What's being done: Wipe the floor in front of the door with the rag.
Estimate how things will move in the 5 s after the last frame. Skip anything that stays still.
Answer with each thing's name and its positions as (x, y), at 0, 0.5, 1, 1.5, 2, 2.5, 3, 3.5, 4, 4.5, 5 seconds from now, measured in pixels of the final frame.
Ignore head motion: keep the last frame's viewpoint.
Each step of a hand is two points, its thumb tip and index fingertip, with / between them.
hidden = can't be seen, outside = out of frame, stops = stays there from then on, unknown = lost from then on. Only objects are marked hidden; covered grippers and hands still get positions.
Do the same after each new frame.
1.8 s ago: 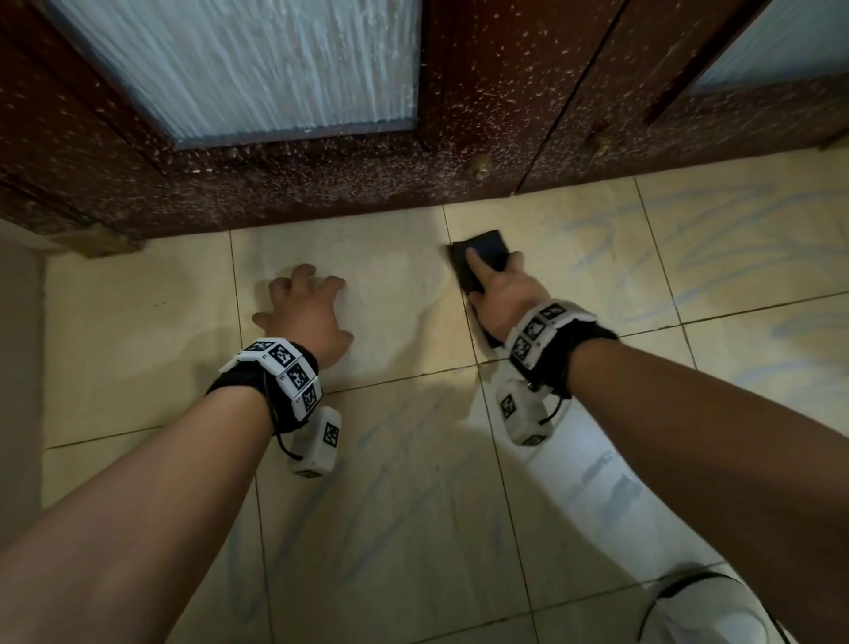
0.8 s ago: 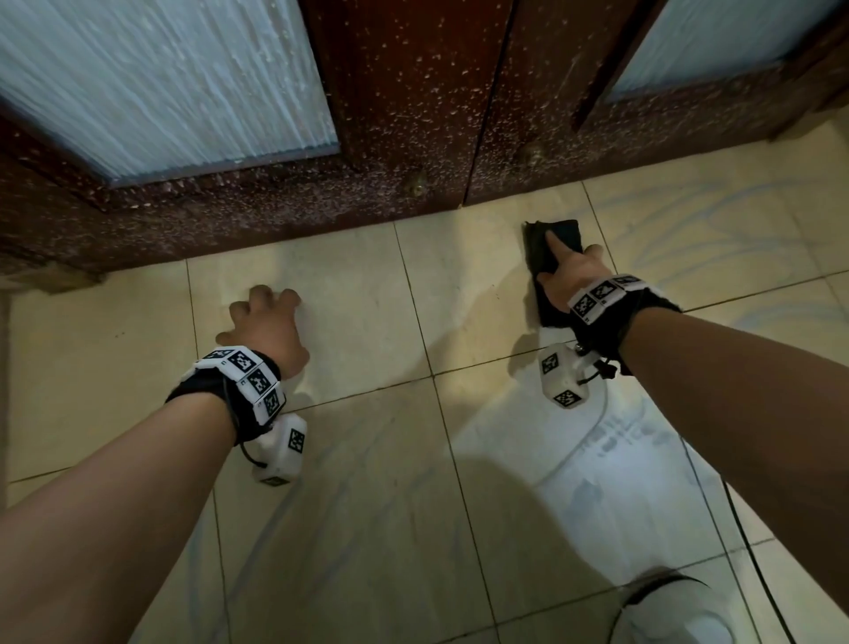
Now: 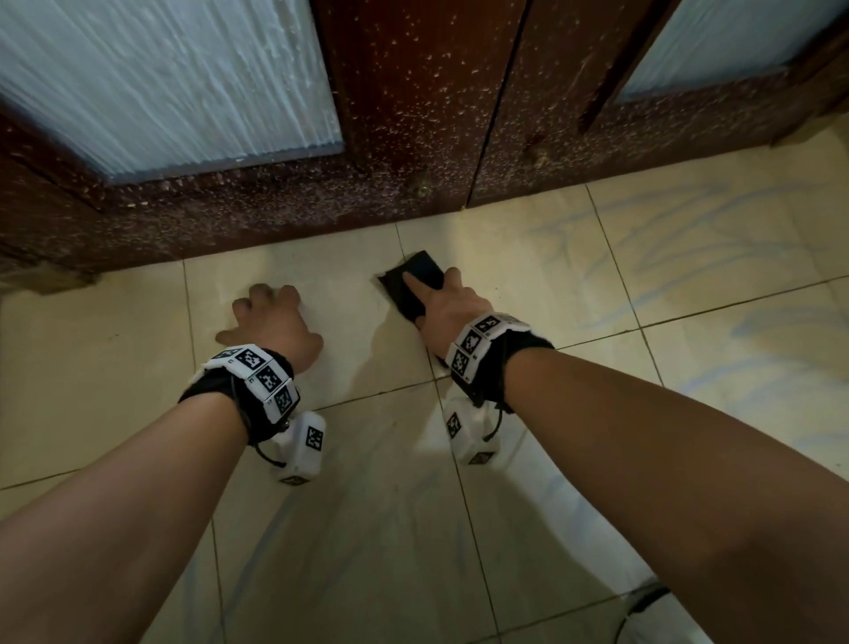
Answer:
black rag: (414, 288) (565, 260) (578, 225) (445, 256) (555, 234) (501, 274) (547, 276) (593, 270) (473, 287) (431, 270) (578, 232)
left hand: (312, 340)/(295, 303) (378, 302)/(363, 253) stops
right hand: (429, 321)/(409, 273) (559, 269)/(564, 233) (569, 235)/(579, 198) (458, 293)/(440, 244) (555, 246)/(548, 208) (500, 316)/(494, 259) (547, 321)/(548, 257) (587, 312)/(592, 252) (475, 337)/(466, 274) (437, 311)/(429, 256) (562, 263)/(575, 214)

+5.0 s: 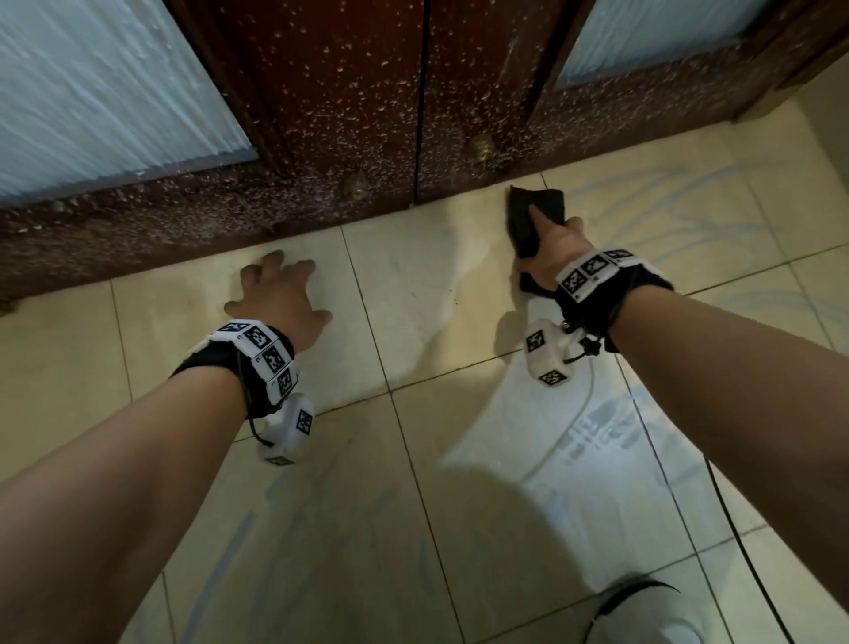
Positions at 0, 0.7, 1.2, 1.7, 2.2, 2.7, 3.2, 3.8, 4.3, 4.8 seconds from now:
black rag: (536, 226) (404, 287) (523, 262) (538, 252) (613, 247) (671, 224) (640, 215) (606, 240) (557, 256) (600, 240)
left hand: (327, 311)/(308, 260) (327, 312)/(309, 261) (326, 311)/(307, 260) (347, 336)/(333, 270) (495, 277)/(477, 219) (546, 282)/(528, 235) (507, 311)/(485, 267) (522, 297)/(498, 244) stops
right hand: (521, 259)/(533, 207) (425, 338)/(403, 278) (527, 299)/(521, 244) (548, 293)/(536, 247) (622, 270)/(603, 230) (677, 248)/(672, 205) (640, 240)/(645, 199) (601, 282)/(595, 229) (569, 310)/(547, 250) (606, 284)/(594, 229)

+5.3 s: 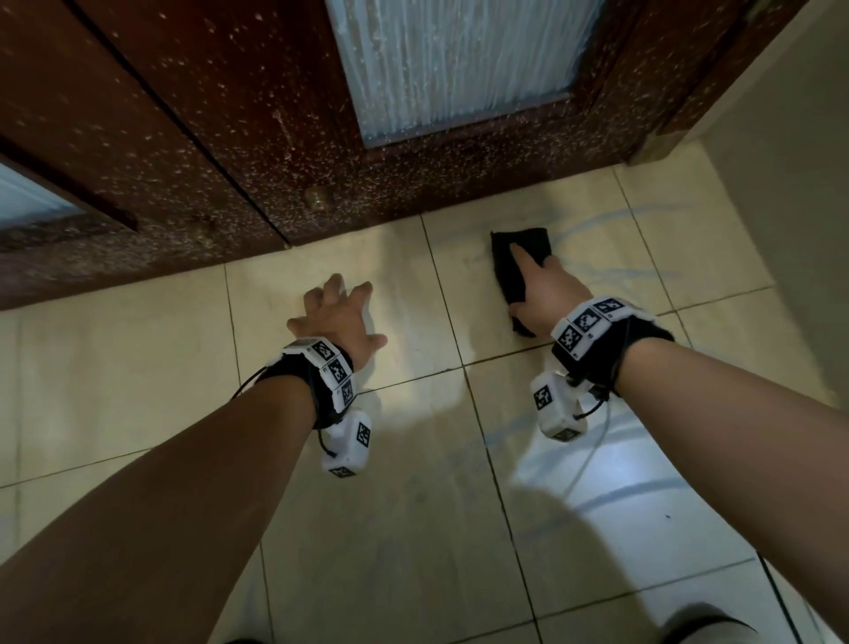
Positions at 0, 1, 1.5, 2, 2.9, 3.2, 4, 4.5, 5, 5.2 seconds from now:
black rag: (521, 270) (455, 248) (553, 234) (427, 282) (507, 297) (526, 284) (621, 261) (580, 217) (483, 249) (572, 219)
left hand: (383, 338)/(367, 286) (385, 343)/(367, 265) (385, 342)/(367, 265) (386, 341)/(368, 263) (399, 318)/(385, 293) (429, 311)/(413, 283) (441, 304)/(419, 252) (441, 304)/(422, 249) stops
right hand: (509, 302)/(512, 245) (455, 268)/(443, 231) (552, 244)/(544, 207) (435, 317)/(414, 267) (514, 333)/(499, 282) (540, 314)/(521, 268) (617, 276)/(617, 239) (579, 237)/(573, 200) (500, 269)/(476, 234) (574, 237)/(562, 204)

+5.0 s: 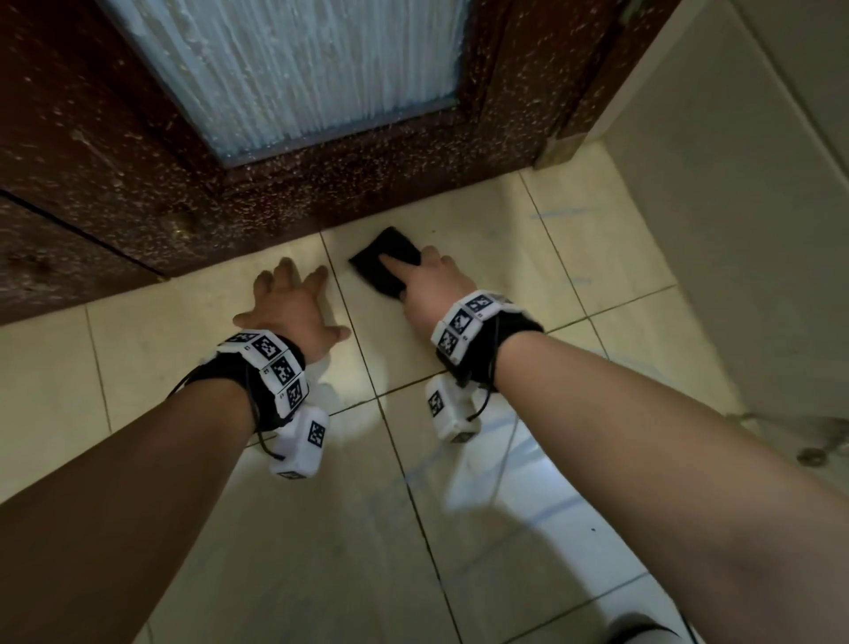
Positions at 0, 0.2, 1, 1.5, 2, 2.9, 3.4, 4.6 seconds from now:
black rag: (390, 266) (482, 227) (457, 231) (375, 290) (521, 257) (600, 220) (397, 283) (404, 248)
right hand: (410, 287)/(382, 250) (486, 247)/(471, 211) (457, 255)/(451, 212) (388, 331)/(370, 277) (529, 285)/(516, 240) (585, 235)/(599, 197) (415, 313)/(389, 270) (414, 278)/(395, 236)

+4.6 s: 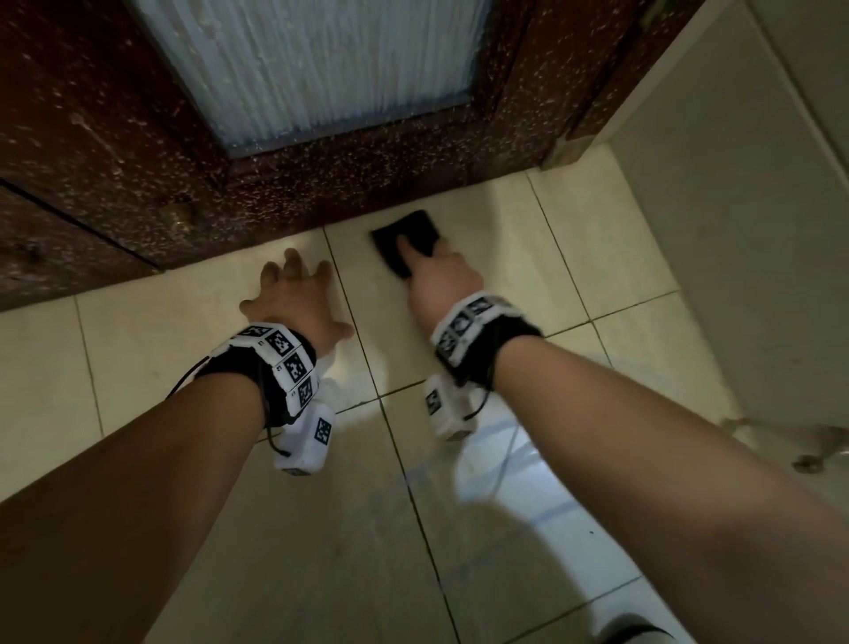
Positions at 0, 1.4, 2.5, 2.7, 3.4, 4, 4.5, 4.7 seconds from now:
black rag: (409, 247) (453, 252) (523, 281) (516, 282) (451, 337) (668, 458) (679, 507) (622, 556)
left hand: (350, 329)/(325, 263) (350, 331)/(324, 263) (343, 340)/(332, 305) (346, 336)/(328, 291) (293, 438)/(243, 380) (481, 509)/(443, 444) (511, 598)/(472, 535) (483, 615)/(441, 553)
right hand: (418, 278)/(400, 234) (460, 287)/(447, 237) (536, 311)/(519, 264) (524, 298)/(511, 257) (470, 351)/(454, 305) (697, 483)/(680, 430) (705, 532)/(688, 481) (657, 576)/(629, 531)

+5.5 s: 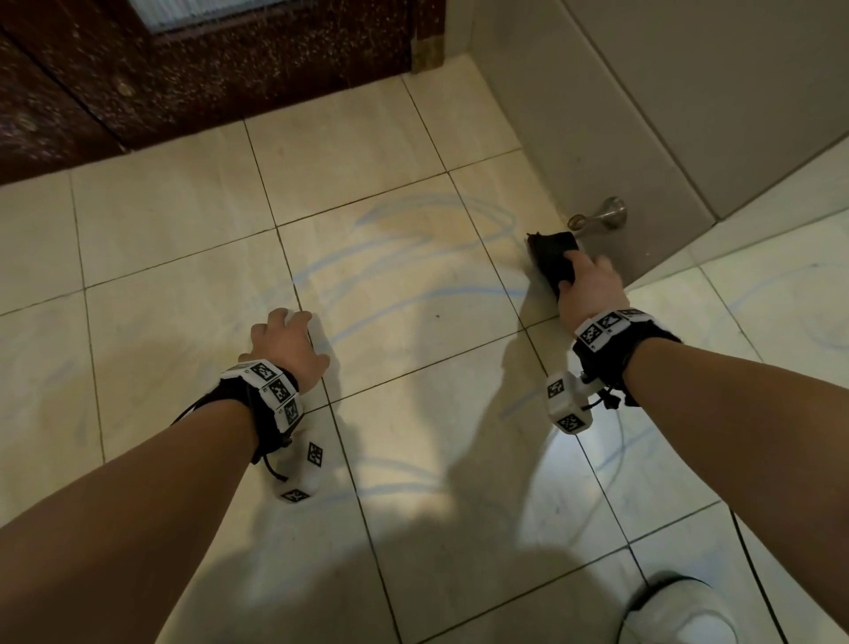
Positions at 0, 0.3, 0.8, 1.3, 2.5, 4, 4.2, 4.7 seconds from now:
black rag: (554, 264) (551, 267) (504, 285) (503, 261) (526, 272) (521, 266) (520, 273) (508, 231)
left hand: (325, 354)/(306, 314) (326, 344)/(306, 305) (331, 343)/(311, 303) (336, 340)/(319, 283) (336, 342)/(321, 283) (326, 341)/(320, 285) (330, 340)/(319, 280) (330, 338)/(321, 290)
right hand: (567, 280)/(569, 255) (553, 290)/(552, 256) (506, 305)/(503, 274) (511, 280)/(499, 246) (542, 302)/(522, 263) (536, 293)/(517, 259) (537, 302)/(521, 266) (527, 270)/(506, 224)

